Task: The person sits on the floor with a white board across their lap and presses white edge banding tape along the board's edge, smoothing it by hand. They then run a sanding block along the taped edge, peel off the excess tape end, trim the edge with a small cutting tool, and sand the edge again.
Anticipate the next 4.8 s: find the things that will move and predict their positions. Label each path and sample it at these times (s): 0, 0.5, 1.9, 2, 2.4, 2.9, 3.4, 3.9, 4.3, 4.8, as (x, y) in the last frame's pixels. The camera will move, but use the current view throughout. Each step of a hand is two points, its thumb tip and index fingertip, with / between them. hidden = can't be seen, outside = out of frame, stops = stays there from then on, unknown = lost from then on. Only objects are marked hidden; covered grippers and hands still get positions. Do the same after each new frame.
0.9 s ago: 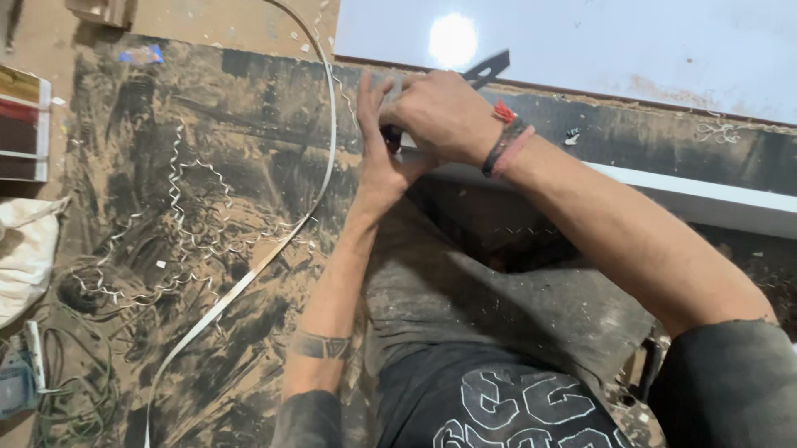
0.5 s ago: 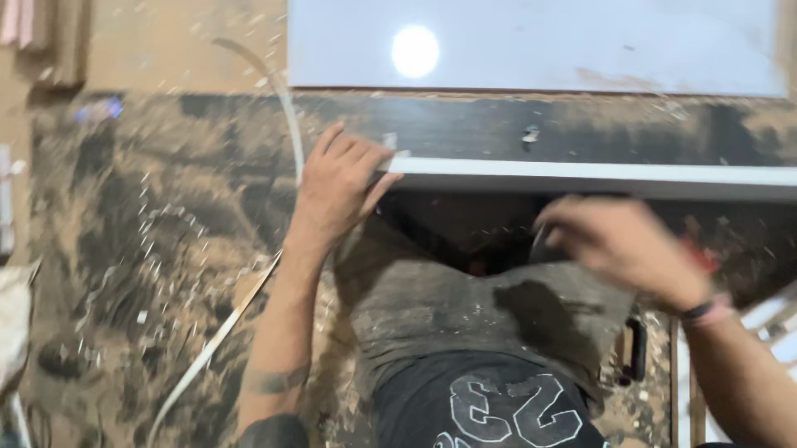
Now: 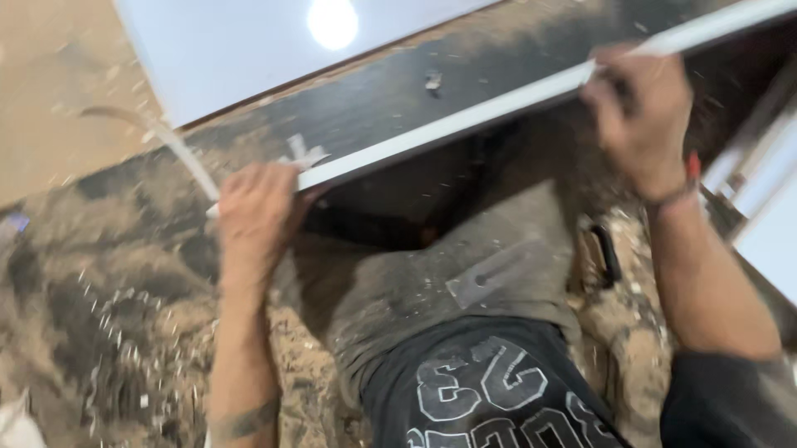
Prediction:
long white-edged board: (498, 118) (419, 134) (460, 132) (450, 130) (461, 126) (417, 145) (389, 143) (421, 134) (466, 123) (434, 132)
brown sandpaper pad: hidden hidden hidden (584, 93) (360, 176) (124, 261) (134, 252) (143, 244) (151, 237) hidden
left hand: (310, 194)/(289, 181) (172, 212)/(144, 209) (195, 212)/(170, 207) (199, 210)/(174, 207) (210, 212)/(178, 209) (221, 202)/(180, 192) (239, 196)/(198, 192) (239, 195)/(205, 191) (219, 200)/(191, 191) (241, 199)/(213, 197)
right hand: (599, 100)/(602, 81) (565, 172)/(564, 147) (642, 68)/(608, 32) (548, 115)/(520, 77) (376, 182)/(353, 149) (139, 260)/(114, 217) (418, 157)/(389, 130) (558, 98)/(541, 66) (168, 241)/(145, 208) (456, 135)/(429, 119)

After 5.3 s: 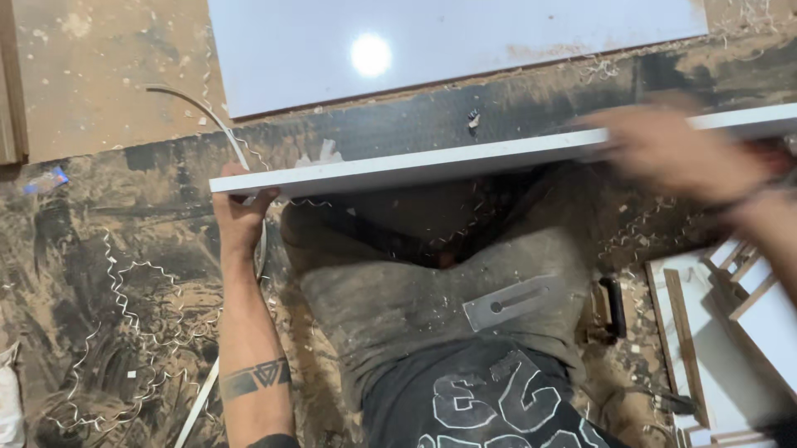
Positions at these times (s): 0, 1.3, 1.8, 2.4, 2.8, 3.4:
long white-edged board: (504, 158) (395, 164) (385, 163) (385, 166) (394, 157) (408, 143)
brown sandpaper pad: hidden (440, 123) (217, 147) (284, 134) (279, 122) (335, 105)
left hand: (281, 188)/(257, 177) (477, 155)/(485, 111) (255, 146)/(205, 113) (321, 141)/(282, 104) (330, 126)/(293, 91) (377, 121)/(353, 82)
right hand: (614, 151)/(579, 121) (486, 133)/(502, 110) (471, 138)/(503, 123) (473, 138)/(508, 126) (472, 136)/(498, 117) (529, 108)/(563, 101)

